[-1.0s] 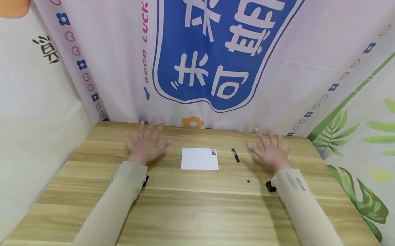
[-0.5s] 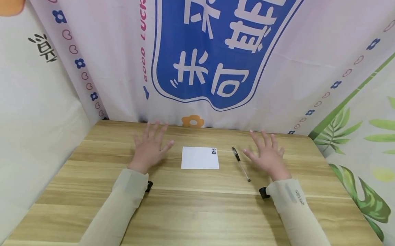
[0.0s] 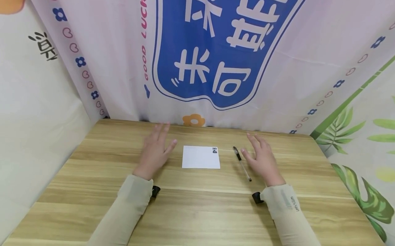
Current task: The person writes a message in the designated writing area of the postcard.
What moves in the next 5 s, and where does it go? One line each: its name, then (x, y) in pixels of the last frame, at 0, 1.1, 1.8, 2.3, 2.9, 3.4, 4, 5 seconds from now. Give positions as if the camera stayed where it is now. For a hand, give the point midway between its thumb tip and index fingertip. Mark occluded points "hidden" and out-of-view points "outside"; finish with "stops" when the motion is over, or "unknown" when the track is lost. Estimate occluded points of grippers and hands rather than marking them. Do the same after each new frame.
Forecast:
clear pen with black grip: (243, 164) (243, 164) (243, 163) (243, 163) (240, 160) (232, 158) (222, 160) (215, 163)
pen cap with black clip: (235, 150) (236, 151) (236, 151) (236, 151) (230, 149) (220, 147) (207, 150) (200, 155)
left hand: (168, 132) (179, 142) (183, 147) (184, 148) (184, 149) (185, 148) (191, 150) (192, 152)
right hand: (240, 141) (236, 156) (235, 159) (235, 160) (232, 158) (224, 157) (215, 159) (207, 162)

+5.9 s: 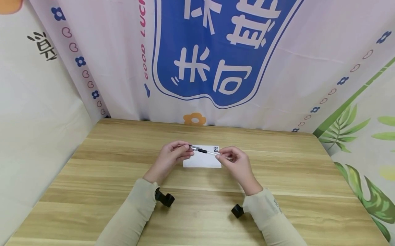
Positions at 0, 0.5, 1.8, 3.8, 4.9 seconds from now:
clear pen with black grip: (212, 153) (215, 153) (217, 152) (254, 143) (248, 143)
pen cap with black clip: (193, 148) (195, 150) (197, 152) hidden (158, 137)
right hand: (212, 154) (211, 154) (203, 151) (237, 138) (234, 140)

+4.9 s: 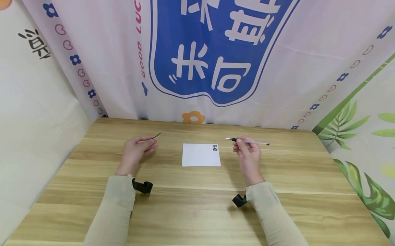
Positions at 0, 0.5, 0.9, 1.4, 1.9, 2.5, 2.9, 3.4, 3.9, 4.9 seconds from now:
clear pen with black grip: (248, 141) (244, 143) (243, 143) (242, 144) (240, 144) (239, 145) (239, 144) (238, 145) (233, 147) (222, 138)
pen cap with black clip: (156, 136) (145, 137) (139, 140) (139, 144) stops
left hand: (148, 139) (137, 140) (131, 142) (131, 145) (131, 147) (131, 148) (131, 146) (141, 140) (164, 141) (177, 150)
right hand: (233, 139) (229, 140) (228, 142) (227, 142) (226, 143) (225, 143) (224, 144) (225, 144) (217, 145) (206, 136)

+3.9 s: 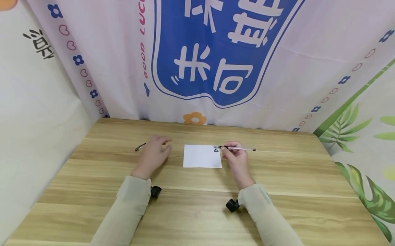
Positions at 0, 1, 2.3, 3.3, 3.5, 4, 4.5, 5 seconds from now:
clear pen with black grip: (235, 148) (224, 139) (210, 139) (204, 138) stops
left hand: (166, 142) (178, 150) unknown
right hand: (218, 146) (208, 138) (195, 138) (189, 139) (189, 141) stops

